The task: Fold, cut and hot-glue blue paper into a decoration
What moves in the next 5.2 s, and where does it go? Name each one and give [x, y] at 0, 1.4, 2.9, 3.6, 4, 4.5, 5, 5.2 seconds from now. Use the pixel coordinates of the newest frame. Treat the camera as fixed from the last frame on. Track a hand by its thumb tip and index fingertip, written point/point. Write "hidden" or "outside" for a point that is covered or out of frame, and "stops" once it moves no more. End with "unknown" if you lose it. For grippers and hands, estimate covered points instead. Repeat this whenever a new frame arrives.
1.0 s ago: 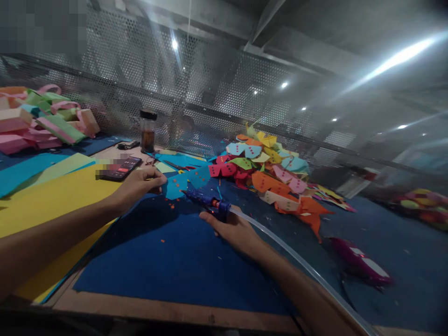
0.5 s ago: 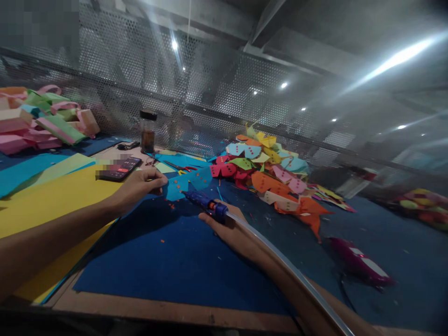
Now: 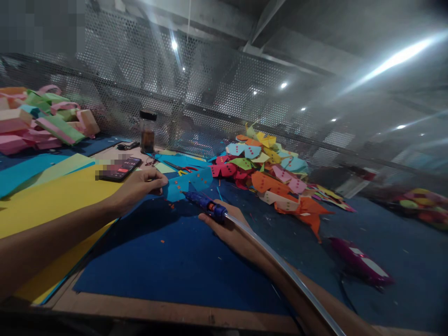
dark blue hot glue gun: [209, 206] [230, 198] [238, 214] [236, 210] [236, 210] [244, 219] stops
blue paper glasses cutout: [188, 183] [184, 178] [189, 187] [192, 188] [208, 191] [215, 195] [213, 204] [214, 204]
left hand: [171, 181]/[166, 185] [169, 178]/[161, 182] [172, 185]/[164, 187] [176, 184]/[168, 189] [191, 185]/[182, 188] [198, 188]/[191, 191] [198, 194]/[192, 196] [199, 193]/[191, 196]
right hand: [201, 215]/[211, 220] [218, 206]/[223, 214] [239, 222]/[240, 213] [239, 218]/[238, 207] [241, 216]/[240, 202] [243, 180]/[235, 179] [236, 193]/[231, 195] [234, 195]/[231, 197]

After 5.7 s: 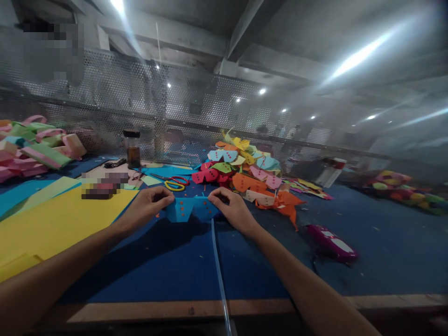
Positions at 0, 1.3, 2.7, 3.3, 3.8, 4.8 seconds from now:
blue paper glasses cutout: [192, 208] [190, 208] [190, 203] [190, 202] [187, 200] [207, 200]
left hand: [177, 198]/[173, 202] [177, 197]/[173, 202] [172, 195]/[171, 195] [171, 195]/[170, 195] [168, 189]/[172, 186] [201, 201]/[205, 196]
right hand: [210, 196]/[210, 200] [208, 199]/[208, 203] [217, 190]/[216, 179] [217, 191]/[218, 197] [216, 192]/[215, 197] [215, 192]/[214, 196]

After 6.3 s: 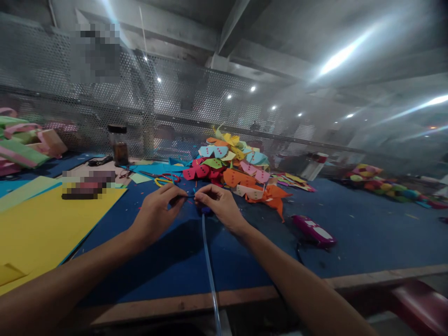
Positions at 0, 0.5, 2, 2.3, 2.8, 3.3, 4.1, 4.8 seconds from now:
blue paper glasses cutout: [191, 199] [191, 199] [189, 182] [189, 180] stops

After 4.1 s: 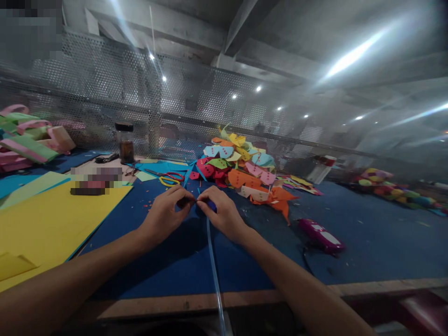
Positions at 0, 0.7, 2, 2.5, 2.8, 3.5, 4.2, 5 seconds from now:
blue paper glasses cutout: [195, 177] [195, 177] [194, 177] [195, 177] [195, 177] [201, 185] [205, 190] [197, 206]
left hand: [191, 200]/[195, 202] [193, 201]/[196, 203] [192, 201]/[197, 203] [192, 202]/[196, 204] [191, 202]/[196, 204] [199, 212]/[205, 214] [204, 227]/[212, 227] [187, 182]/[192, 181]
right hand: [198, 201]/[198, 204] [198, 201]/[198, 205] [198, 201]/[198, 206] [198, 201]/[198, 206] [197, 202]/[198, 207] [214, 184]/[213, 178] [219, 184]/[216, 182] [205, 193]/[203, 191]

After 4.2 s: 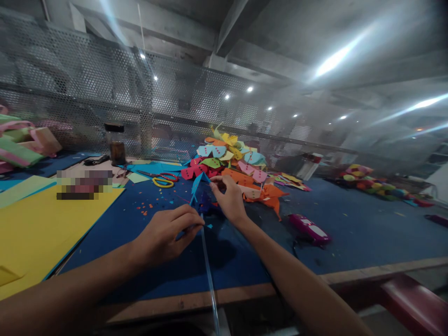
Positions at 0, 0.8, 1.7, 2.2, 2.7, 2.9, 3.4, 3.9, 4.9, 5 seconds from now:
blue paper glasses cutout: [199, 189] [190, 205] [187, 253] [190, 248] [186, 258] [187, 258] [186, 256] [186, 256] [184, 262] [184, 263]
left hand: [198, 226]/[206, 226] [180, 182]/[184, 181] [182, 201]/[185, 203] [187, 203]/[185, 207] [186, 206]/[185, 211] stops
right hand: [212, 183]/[210, 181] [199, 192]/[197, 191] [190, 201]/[189, 201] [190, 199]/[190, 202] [187, 205]/[189, 206] [188, 205]/[188, 206] [188, 207]/[188, 207] [188, 207]/[188, 208] stops

